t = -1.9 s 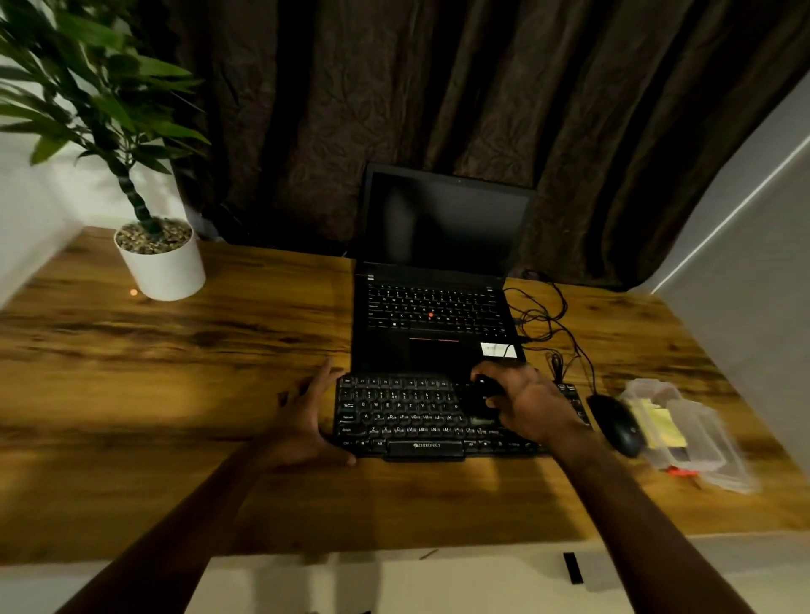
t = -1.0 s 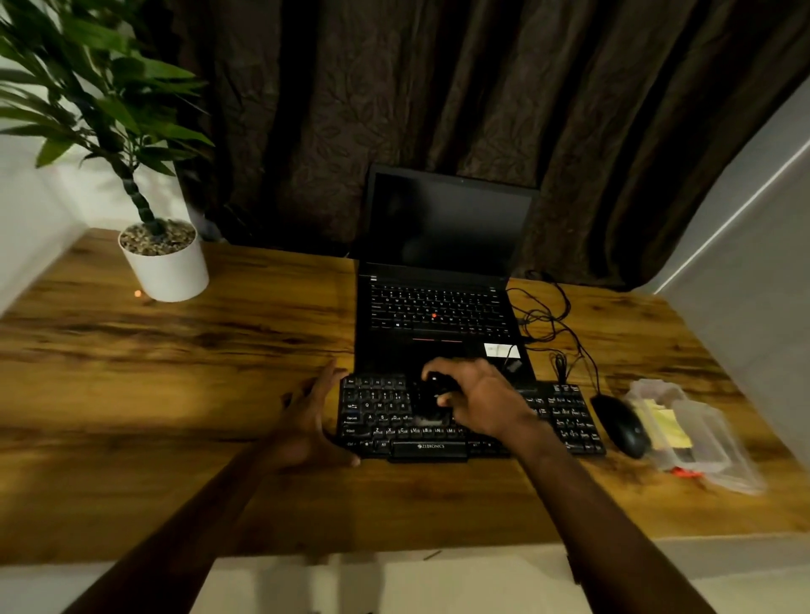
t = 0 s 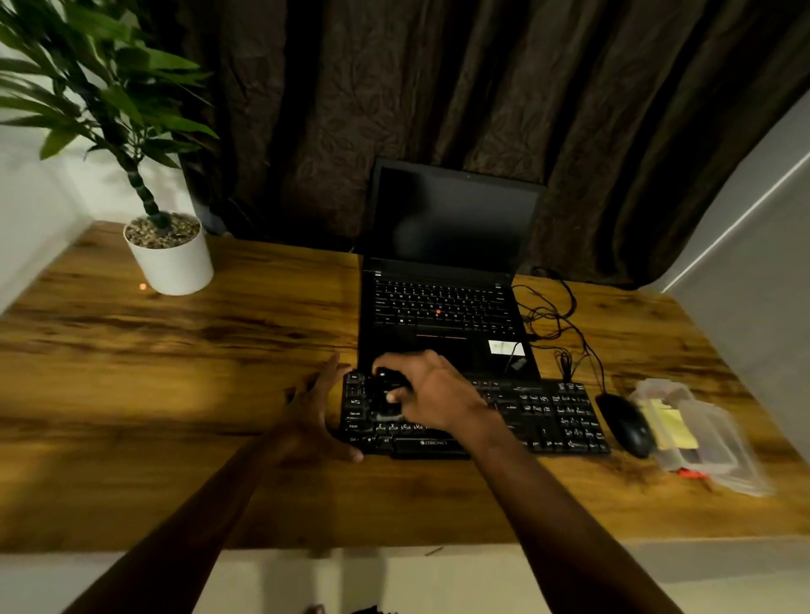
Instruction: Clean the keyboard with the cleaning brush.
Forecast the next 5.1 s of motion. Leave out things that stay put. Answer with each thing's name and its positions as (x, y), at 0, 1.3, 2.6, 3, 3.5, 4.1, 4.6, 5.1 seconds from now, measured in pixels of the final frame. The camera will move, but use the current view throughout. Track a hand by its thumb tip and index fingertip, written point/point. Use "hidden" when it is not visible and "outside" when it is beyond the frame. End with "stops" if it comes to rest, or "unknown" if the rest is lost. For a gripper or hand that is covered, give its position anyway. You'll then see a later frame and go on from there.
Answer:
black cleaning brush: (386, 391) (377, 390) (351, 403) (379, 401) (401, 395) (415, 400) (432, 395) (452, 399)
right hand: (397, 401)/(373, 370) (387, 399)/(362, 378) (361, 415)/(335, 386) (385, 412)/(360, 382) (408, 406)/(383, 373) (422, 406)/(396, 377) (439, 404)/(419, 370) (461, 406)/(437, 371)

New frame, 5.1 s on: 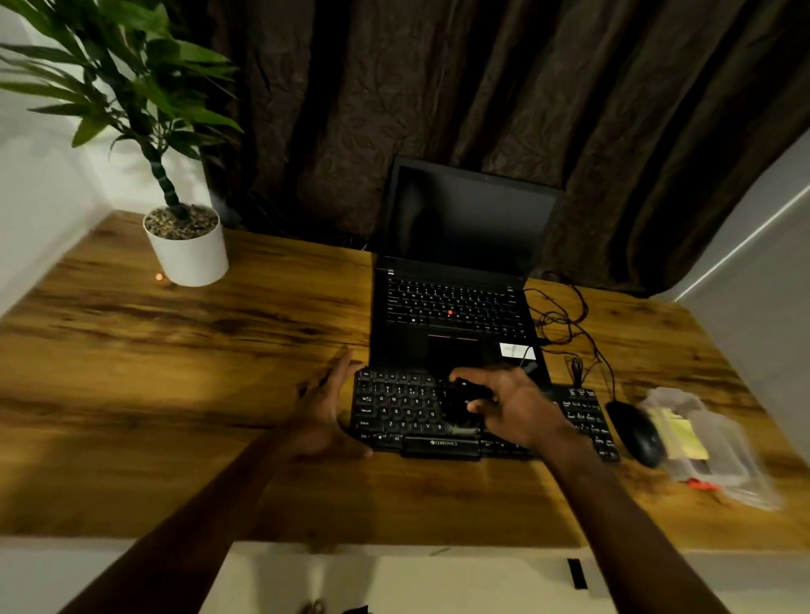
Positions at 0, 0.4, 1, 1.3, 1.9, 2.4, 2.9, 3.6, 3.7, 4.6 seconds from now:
black cleaning brush: (464, 400) (476, 401) (503, 407) (480, 403) (488, 405) (505, 407) (509, 409) (538, 415) (548, 416) (516, 423)
left hand: (376, 460)/(351, 344) (374, 459)/(353, 348) (374, 461)/(354, 348) (375, 456)/(355, 355) (375, 453)/(356, 382) (371, 454)/(355, 420) (364, 453)/(350, 425) stops
right hand: (473, 407)/(450, 371) (490, 409)/(465, 369) (516, 415)/(498, 373) (490, 411)/(476, 370) (501, 411)/(483, 372) (516, 415)/(497, 376) (517, 414)/(500, 376) (550, 422)/(528, 382) (558, 422)/(538, 381) (527, 428)/(509, 387)

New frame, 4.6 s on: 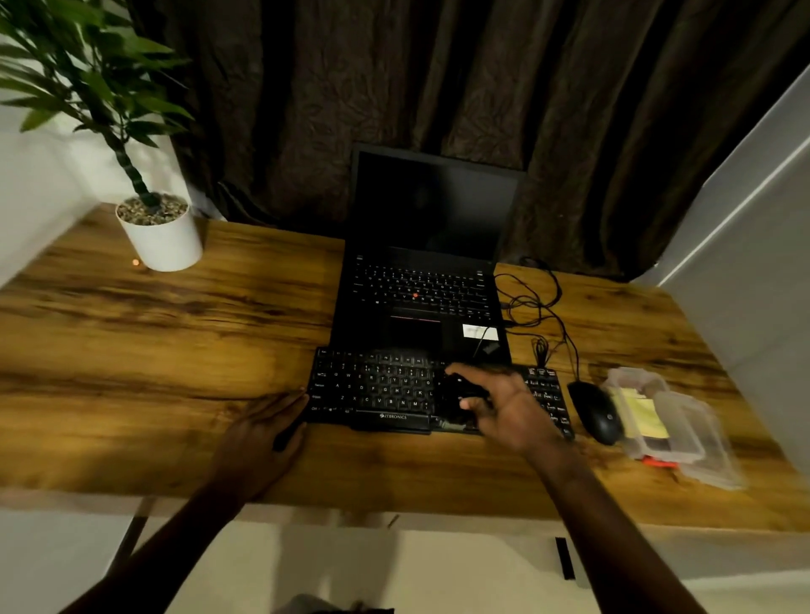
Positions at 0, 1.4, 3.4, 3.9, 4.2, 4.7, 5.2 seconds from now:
black cleaning brush: (457, 396) (422, 397) (356, 390) (326, 390) (322, 386) (335, 381) (375, 380)
right hand: (469, 401)/(450, 361) (424, 402)/(409, 360) (364, 394)/(344, 359) (334, 397)/(314, 368) (321, 393)/(308, 365) (334, 387)/(319, 352) (378, 384)/(363, 351)

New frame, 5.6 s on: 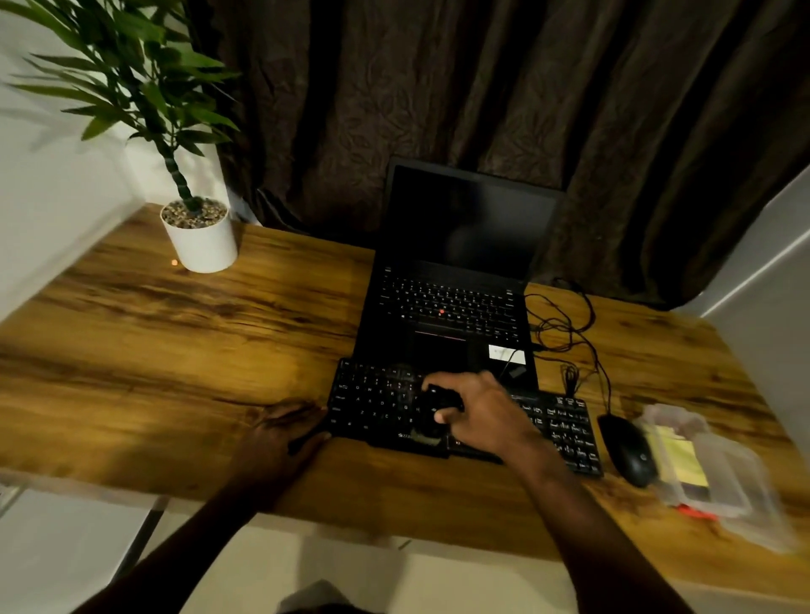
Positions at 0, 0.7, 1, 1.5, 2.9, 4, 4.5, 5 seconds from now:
black cleaning brush: (433, 409) (476, 418) (504, 417) (497, 409) (437, 387) (457, 389) (501, 403) (538, 428)
left hand: (324, 431)/(324, 410) (325, 433)/(324, 409) (326, 430)/(323, 407) (326, 435)/(330, 403) (325, 435)/(331, 406) (325, 435)/(332, 405) (325, 434)/(330, 405) (341, 443)/(339, 404)
right hand: (439, 415)/(420, 379) (481, 428)/(465, 387) (514, 428)/(499, 388) (506, 419)/(494, 379) (437, 388)/(433, 343) (445, 391)/(459, 362) (497, 407)/(514, 378) (543, 436)/(555, 409)

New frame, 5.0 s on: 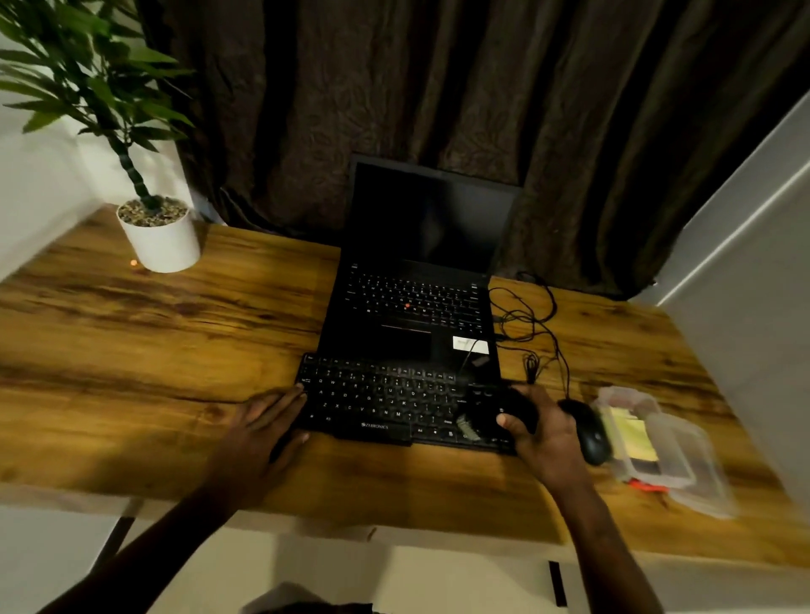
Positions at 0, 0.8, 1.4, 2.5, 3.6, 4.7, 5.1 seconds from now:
black cleaning brush: (496, 411) (505, 363) (509, 364) (503, 372) (506, 372) (543, 370) (554, 369)
left hand: (304, 434)/(303, 397) (387, 458)/(382, 419) stops
right hand: (501, 419)/(511, 392) (512, 368)/(501, 340) (522, 369)/(511, 340) (514, 380)/(499, 346) (516, 381)/(507, 351) (554, 381)/(541, 352) (565, 382)/(555, 347)

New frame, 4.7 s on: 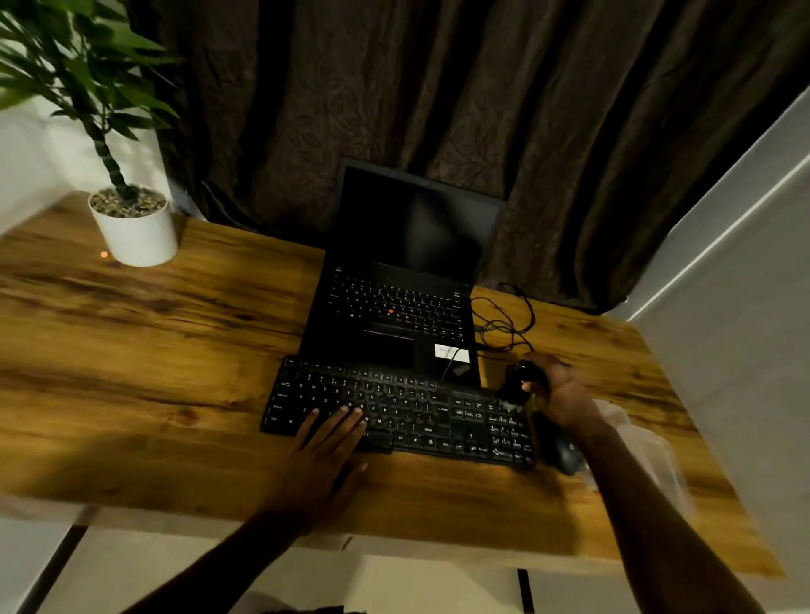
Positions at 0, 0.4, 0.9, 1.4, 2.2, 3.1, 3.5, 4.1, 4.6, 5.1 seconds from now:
black cleaning brush: (521, 380) (532, 379) (535, 379) (539, 384) (497, 384) (504, 389) (482, 387) (503, 394) (508, 397) (522, 397)
right hand: (531, 390)/(520, 362) (542, 392)/(533, 358) (542, 389)/(534, 361) (550, 395)/(542, 364) (508, 397)/(495, 363) (516, 398)/(506, 364) (497, 397)/(484, 363) (507, 406)/(501, 371) (518, 410)/(510, 373) (532, 412)/(519, 377)

